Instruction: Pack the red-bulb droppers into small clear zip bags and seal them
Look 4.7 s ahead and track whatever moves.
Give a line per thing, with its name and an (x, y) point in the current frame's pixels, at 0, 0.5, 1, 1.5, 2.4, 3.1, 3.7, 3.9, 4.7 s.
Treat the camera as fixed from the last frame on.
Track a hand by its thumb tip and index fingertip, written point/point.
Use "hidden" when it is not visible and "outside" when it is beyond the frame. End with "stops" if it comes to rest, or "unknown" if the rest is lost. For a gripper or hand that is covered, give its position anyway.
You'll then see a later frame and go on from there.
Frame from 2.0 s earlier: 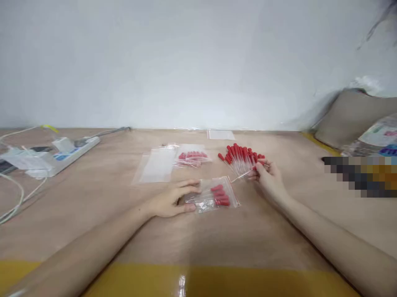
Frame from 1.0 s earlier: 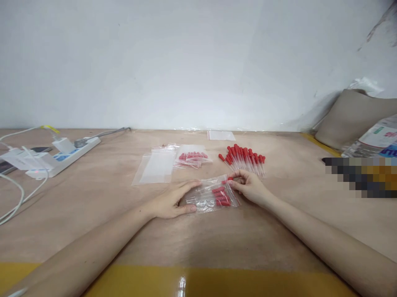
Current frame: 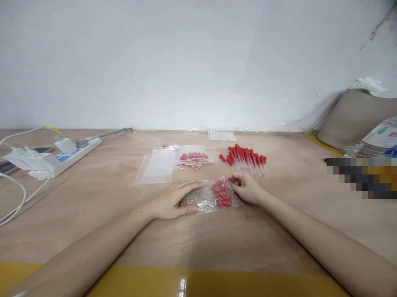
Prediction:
clear zip bag: (213, 196) (215, 195) (239, 165) (204, 158) stops
clear zip bag: (158, 168) (158, 168) (158, 166) (157, 166) (156, 164) (213, 205) (214, 203) (214, 200) (215, 195)
red-bulb dropper: hidden hidden hidden hidden hidden (251, 175) (247, 178) (239, 182) (232, 194)
left hand: (196, 210)/(205, 185) (197, 209)/(206, 191) (170, 168)/(166, 160) (166, 170)/(160, 164) (153, 168)/(153, 173) (205, 211)/(213, 199) (203, 210)/(210, 196) (203, 209)/(211, 191) (206, 212)/(212, 192)
right hand: (224, 185)/(223, 184) (223, 179)/(223, 181) (249, 151)/(245, 153) (214, 153)/(214, 150) (225, 163)/(226, 164) (248, 167)/(252, 160) (249, 169)/(252, 173) (243, 173)/(246, 177) (240, 196)/(238, 192)

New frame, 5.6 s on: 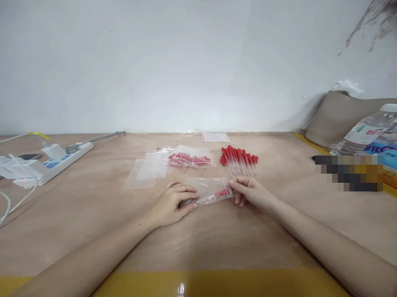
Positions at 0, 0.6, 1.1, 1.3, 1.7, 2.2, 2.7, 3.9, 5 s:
red-bulb dropper: hidden hidden hidden hidden hidden (230, 154) (225, 150) (217, 189) (208, 198)
left hand: (196, 204)/(201, 198) (198, 206)/(202, 197) (196, 202)/(200, 188) (196, 202)/(200, 189) (196, 202)/(201, 189) (195, 202)/(205, 194) (195, 203)/(205, 194) (196, 204)/(202, 186) (192, 199)/(188, 200)
right hand: (227, 184)/(229, 190) (226, 188)/(233, 189) (227, 185)/(233, 186) (227, 183)/(232, 184) (227, 185)/(233, 186) (226, 150)/(226, 147) (221, 142)/(220, 143) (227, 189)/(227, 187) (222, 158)/(223, 163)

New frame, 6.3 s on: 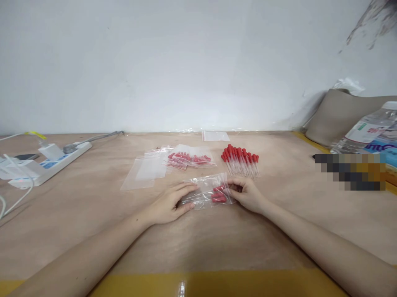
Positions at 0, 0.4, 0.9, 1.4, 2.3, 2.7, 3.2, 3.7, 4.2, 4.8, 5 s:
red-bulb dropper: hidden hidden (232, 153) (246, 168) (223, 185) (210, 186) (207, 188) (207, 188) (207, 188) hidden hidden
red-bulb dropper: hidden hidden hidden hidden hidden hidden (232, 157) (229, 153) (241, 173) (214, 189) hidden
right hand: (225, 190)/(221, 188) (234, 172)/(233, 171) (229, 145)/(230, 146) (253, 153)/(259, 155) (227, 186)/(229, 182) (223, 184)/(219, 181) (230, 152)/(229, 150) (228, 148)/(228, 146) (249, 162)/(252, 163) (226, 185)/(224, 182) (219, 181)/(220, 181)

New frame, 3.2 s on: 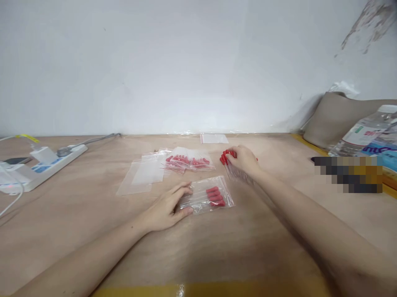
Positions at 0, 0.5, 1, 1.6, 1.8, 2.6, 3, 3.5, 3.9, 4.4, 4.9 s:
clear zip bag: (207, 195) (207, 195) (209, 199) (207, 197) (207, 196) (218, 194) (215, 147) (204, 161) stops
clear zip bag: (133, 179) (133, 179) (133, 179) (133, 179) (133, 179) (133, 179) (133, 176) (136, 173) (188, 175) (207, 201) (208, 202)
red-bulb dropper: (231, 159) (228, 155) (240, 177) (213, 193) hidden hidden hidden hidden hidden hidden hidden
red-bulb dropper: hidden hidden hidden hidden hidden hidden hidden hidden hidden (231, 154) (244, 176)
left hand: (191, 209)/(195, 194) (191, 209)/(196, 194) (192, 211)/(200, 194) (193, 211)/(199, 188) (193, 211)/(199, 188) (184, 192)/(186, 179) (150, 170)/(141, 164) (144, 171)/(144, 171) (179, 189)/(189, 174) (193, 205)/(200, 191) (189, 212)/(198, 196)
right hand: (229, 155)/(228, 152) (227, 151)/(226, 148) (248, 165)/(252, 166) (225, 189)/(223, 186) (218, 185)/(219, 185) (226, 179)/(224, 183) (228, 143)/(228, 141) (215, 169)/(216, 168) (232, 162)/(232, 166) (229, 154)/(230, 159) (237, 174)/(253, 161)

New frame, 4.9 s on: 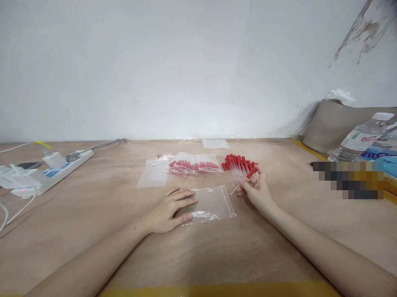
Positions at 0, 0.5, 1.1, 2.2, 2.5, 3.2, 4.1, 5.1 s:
red-bulb dropper: (244, 181) (235, 186) (224, 195) (217, 207) stops
red-bulb dropper: hidden hidden hidden hidden hidden (245, 159) (218, 200) (215, 204)
right hand: (237, 179)/(253, 166) (236, 179)/(244, 179) (231, 197)/(234, 192) (231, 205)/(231, 205) (233, 185)/(233, 184) (238, 169)/(239, 154) (229, 200)/(228, 197) (233, 176)/(234, 174)

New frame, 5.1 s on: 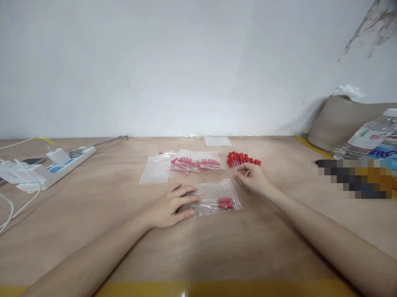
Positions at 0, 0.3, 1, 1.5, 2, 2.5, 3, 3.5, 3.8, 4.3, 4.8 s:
red-bulb dropper: hidden (234, 159) (252, 172) (228, 187) (215, 197) (214, 197) (214, 197) (214, 197) (214, 197) hidden hidden
red-bulb dropper: hidden hidden hidden hidden hidden (231, 163) (233, 160) (241, 176) (227, 185) (213, 190) (212, 192)
right hand: (235, 173)/(237, 172) (229, 154)/(230, 152) (258, 154)/(263, 153) (238, 181)/(242, 178) (231, 196)/(229, 195) (230, 165)/(229, 163) (229, 162)/(231, 155) (237, 174)/(249, 168) (231, 185)/(236, 181) (225, 186)/(223, 188) (229, 172)/(226, 170)

